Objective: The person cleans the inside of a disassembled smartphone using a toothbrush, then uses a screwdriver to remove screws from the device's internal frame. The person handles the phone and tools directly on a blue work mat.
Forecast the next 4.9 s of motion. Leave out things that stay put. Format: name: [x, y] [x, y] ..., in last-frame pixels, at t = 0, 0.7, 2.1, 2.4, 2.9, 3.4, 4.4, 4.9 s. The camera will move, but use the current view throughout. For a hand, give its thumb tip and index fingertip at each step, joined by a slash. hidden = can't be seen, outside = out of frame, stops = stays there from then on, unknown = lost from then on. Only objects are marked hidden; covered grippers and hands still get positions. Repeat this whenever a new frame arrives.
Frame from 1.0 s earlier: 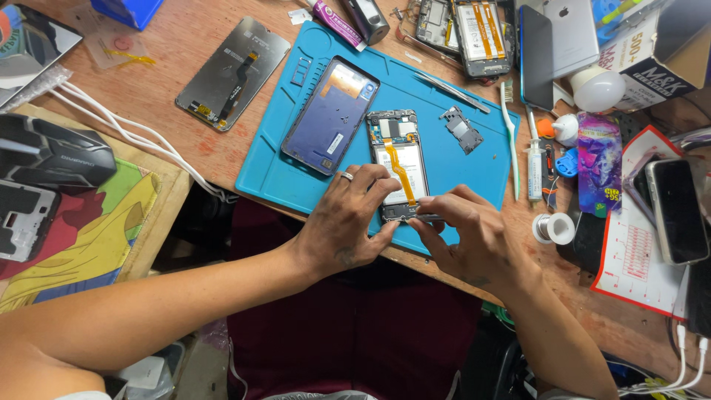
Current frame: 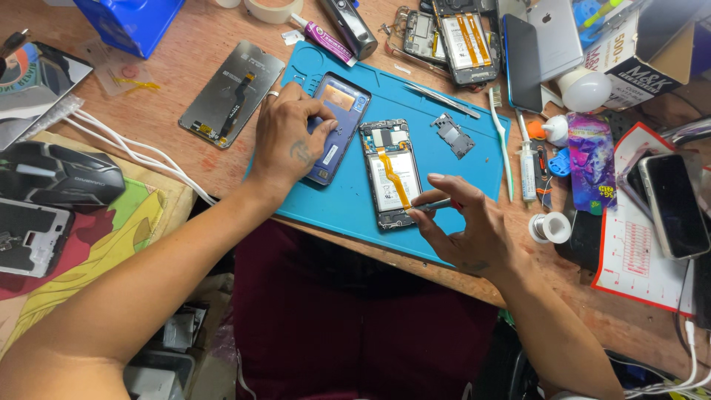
silver precision screwdriver with red cap: [438, 204] [463, 189] [449, 200] stops
left hand: [334, 125]/[330, 122] [374, 193]/[373, 196] [380, 182]/[376, 203] [380, 181]/[376, 203] [379, 182]/[376, 203] [378, 181]/[375, 203] [384, 213]/[386, 203] [384, 212]/[387, 202]
right hand: [412, 215]/[434, 178] [437, 192]/[488, 158] [427, 207]/[478, 176] [427, 207]/[477, 178] [425, 209]/[474, 178] [421, 211]/[470, 191] [434, 199]/[459, 163] [423, 211]/[445, 172]

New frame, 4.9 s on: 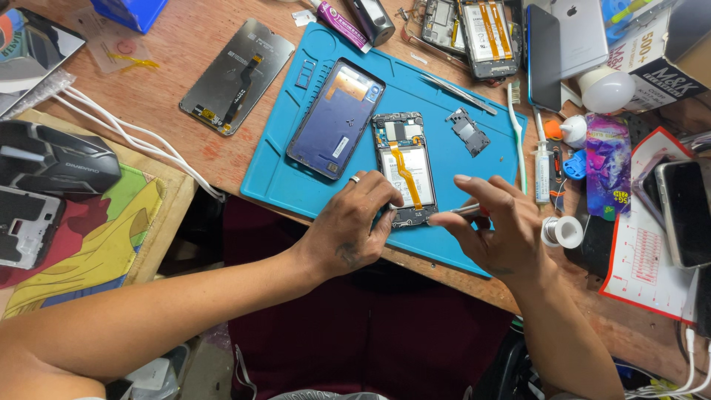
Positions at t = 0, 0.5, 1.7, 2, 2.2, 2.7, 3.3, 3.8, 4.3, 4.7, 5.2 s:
silver precision screwdriver with red cap: [464, 211] [465, 208] [466, 219] [463, 222] [464, 222] [465, 213] [460, 219] [459, 221] [490, 207] [484, 197] [475, 198]
left hand: [392, 215]/[396, 205] [391, 216]/[394, 207] [391, 216]/[393, 209] [389, 216]/[394, 209] [390, 215]/[393, 208] [391, 216]/[393, 209] [391, 216]/[393, 210] [392, 216]/[395, 209] [344, 120]/[344, 110] [354, 126]/[346, 116] [354, 125]/[349, 123]
right hand: [434, 216]/[461, 177] [454, 206]/[471, 188] [434, 210]/[471, 212] [442, 217]/[464, 212] [447, 216]/[465, 214] [439, 216]/[470, 203] [433, 220]/[465, 208] [430, 226]/[464, 208] [460, 202]/[506, 189] [461, 193]/[505, 181] [456, 193]/[496, 182]

